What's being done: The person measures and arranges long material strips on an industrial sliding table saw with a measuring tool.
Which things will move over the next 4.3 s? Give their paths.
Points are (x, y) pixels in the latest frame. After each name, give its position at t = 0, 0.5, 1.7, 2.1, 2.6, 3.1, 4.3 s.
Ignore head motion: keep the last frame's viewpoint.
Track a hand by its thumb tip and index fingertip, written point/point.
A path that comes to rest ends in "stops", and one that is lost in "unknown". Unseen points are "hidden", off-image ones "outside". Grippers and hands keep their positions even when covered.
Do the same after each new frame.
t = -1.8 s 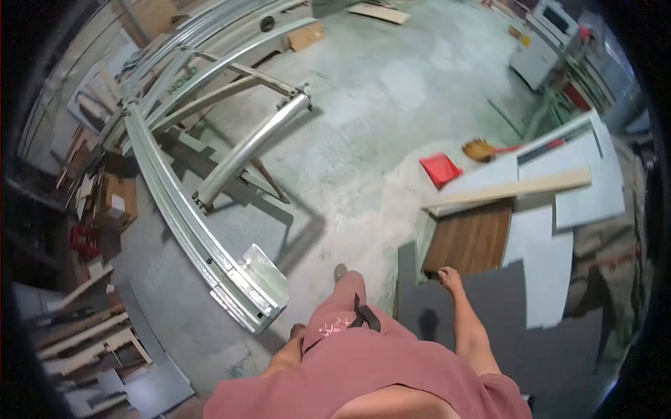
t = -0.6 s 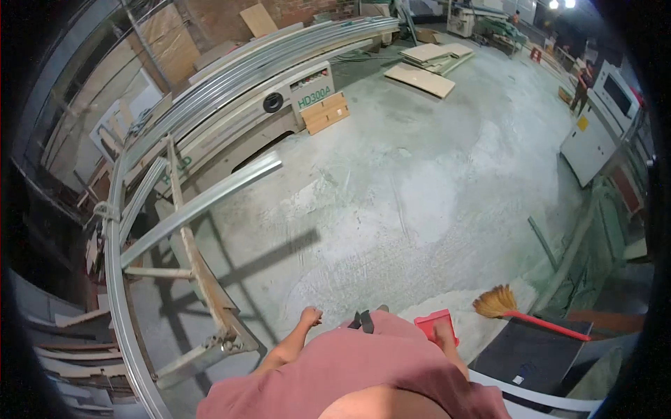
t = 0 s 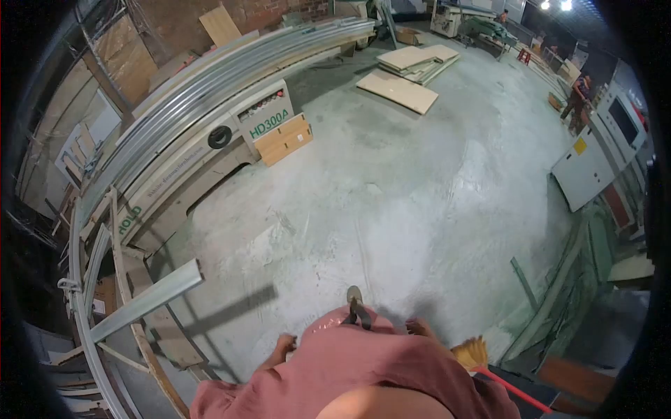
left hand: (299, 340)/(296, 335) (346, 195)/(344, 200) (422, 85)/(421, 88) (433, 80)/(432, 83) (439, 74)/(440, 76) (437, 48)/(437, 51) (415, 41)/(417, 42)
right hand: (406, 323)/(405, 322) (427, 250)/(426, 251) (469, 118)/(469, 121) (480, 100)/(480, 103) (478, 76)/(477, 77) (468, 63)/(468, 65) (454, 43)/(454, 45)

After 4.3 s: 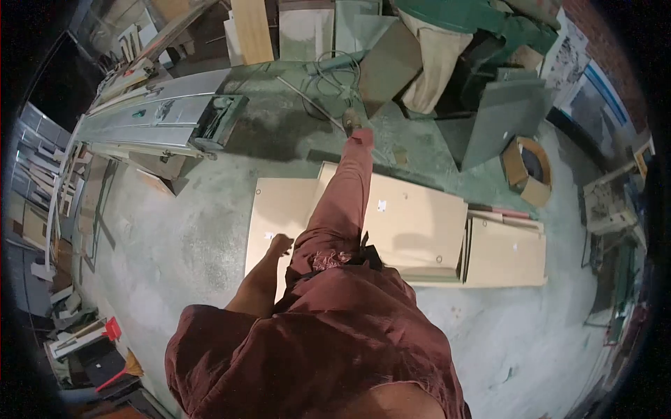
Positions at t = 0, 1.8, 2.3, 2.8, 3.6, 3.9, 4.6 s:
left hand: (293, 240)/(290, 247) (288, 121)/(289, 127) (191, 61)/(193, 64) (142, 93)/(143, 99) (144, 89)/(141, 93) stops
right hand: (419, 337)/(420, 334) (296, 47)/(297, 49) (235, 52)/(237, 53) (211, 61)/(213, 63) (195, 68)/(197, 69) (200, 64)/(202, 65) (144, 72)/(145, 77)

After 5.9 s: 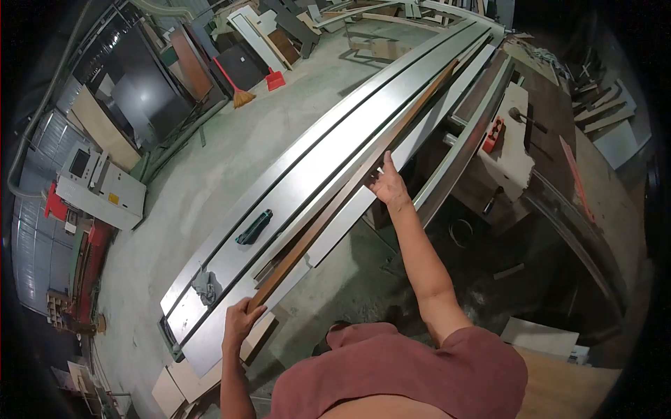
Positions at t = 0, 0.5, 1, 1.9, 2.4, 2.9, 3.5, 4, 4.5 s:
brown wood-grain strip: (362, 176) (263, 288) (248, 366) (269, 378) (271, 376) (291, 365) (318, 337) (337, 326) (324, 328)
left hand: (264, 306)/(256, 305) (208, 366)/(211, 367) (209, 401)/(212, 403) (216, 412)/(220, 418) (219, 411)/(222, 418) (232, 403)/(234, 411) (251, 384)/(254, 392) (273, 372)/(279, 377) (273, 366)/(280, 371)
right hand: (389, 152)/(372, 159) (293, 254)/(290, 254) (272, 346)/(273, 343) (300, 363)/(303, 356) (293, 381)/(285, 364) (311, 363)/(307, 350) (343, 324)/(345, 307) (375, 287)/(375, 271) (351, 310)/(342, 301)

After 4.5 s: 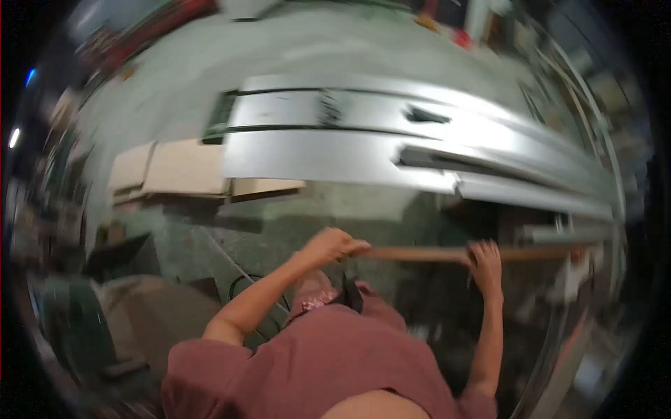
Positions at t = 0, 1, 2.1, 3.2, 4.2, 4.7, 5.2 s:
brown wood-grain strip: (461, 255) (558, 239) (595, 240) (613, 256) (622, 255) (626, 257) (617, 256)
left hand: (364, 244)/(350, 251) (408, 248)/(402, 251) (498, 259)/(492, 253) (537, 262)/(537, 256) (570, 255)/(570, 251) (577, 257)/(577, 251) (581, 253)/(581, 243)
right hand: (466, 259)/(471, 246) (504, 261)/(515, 252) (560, 251)/(561, 251) (580, 245)/(579, 248) (596, 248)/(595, 249) (589, 254)/(590, 248) (597, 255)/(597, 253)

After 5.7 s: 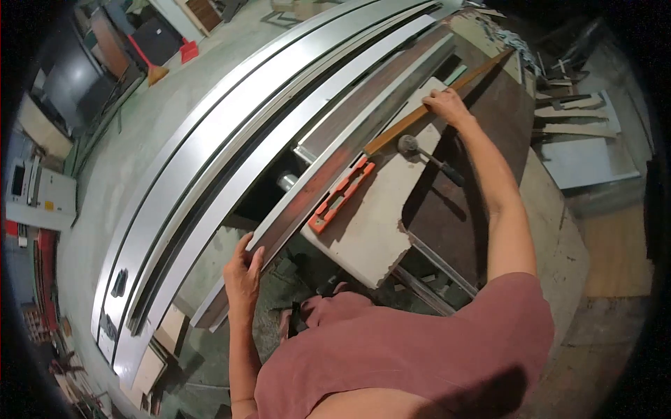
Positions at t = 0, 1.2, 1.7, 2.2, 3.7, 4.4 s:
brown wood-grain strip: (432, 105) (485, 227) (482, 232) stops
long dark gray strip: hidden (144, 257) (151, 254) (148, 249) (149, 330) (160, 417)
left hand: (262, 249)/(250, 235) (156, 310)/(154, 302) (144, 293)/(136, 286) (135, 294)/(130, 291) outside/(119, 408) outside
right hand: (434, 105)/(431, 103) (484, 236)/(489, 221) (294, 357)/(288, 346) (261, 384)/(259, 374) (131, 342)/(134, 340) (160, 414)/(162, 409)

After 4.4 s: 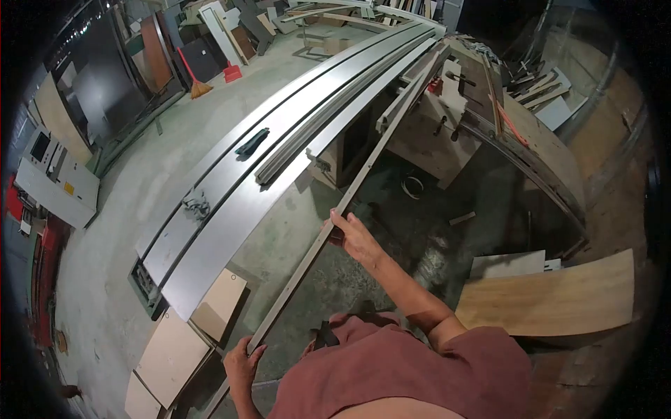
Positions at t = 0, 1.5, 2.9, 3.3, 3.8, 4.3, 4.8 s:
long dark gray strip: (330, 225) (293, 242) (344, 188) (366, 155) (380, 120) (384, 111) (404, 102)
left hand: (266, 348)/(251, 340) (195, 374)/(182, 375) (249, 309)/(234, 309) (280, 253)/(263, 256) (314, 176)/(297, 179) (344, 144)/(329, 145) (387, 126)/(376, 127)
right hand: (335, 212)/(332, 215) (311, 236)/(308, 225) (365, 160)/(369, 155) (386, 126)/(392, 126) (403, 94)/(408, 96) (413, 79)/(418, 82) (423, 72)/(429, 76)

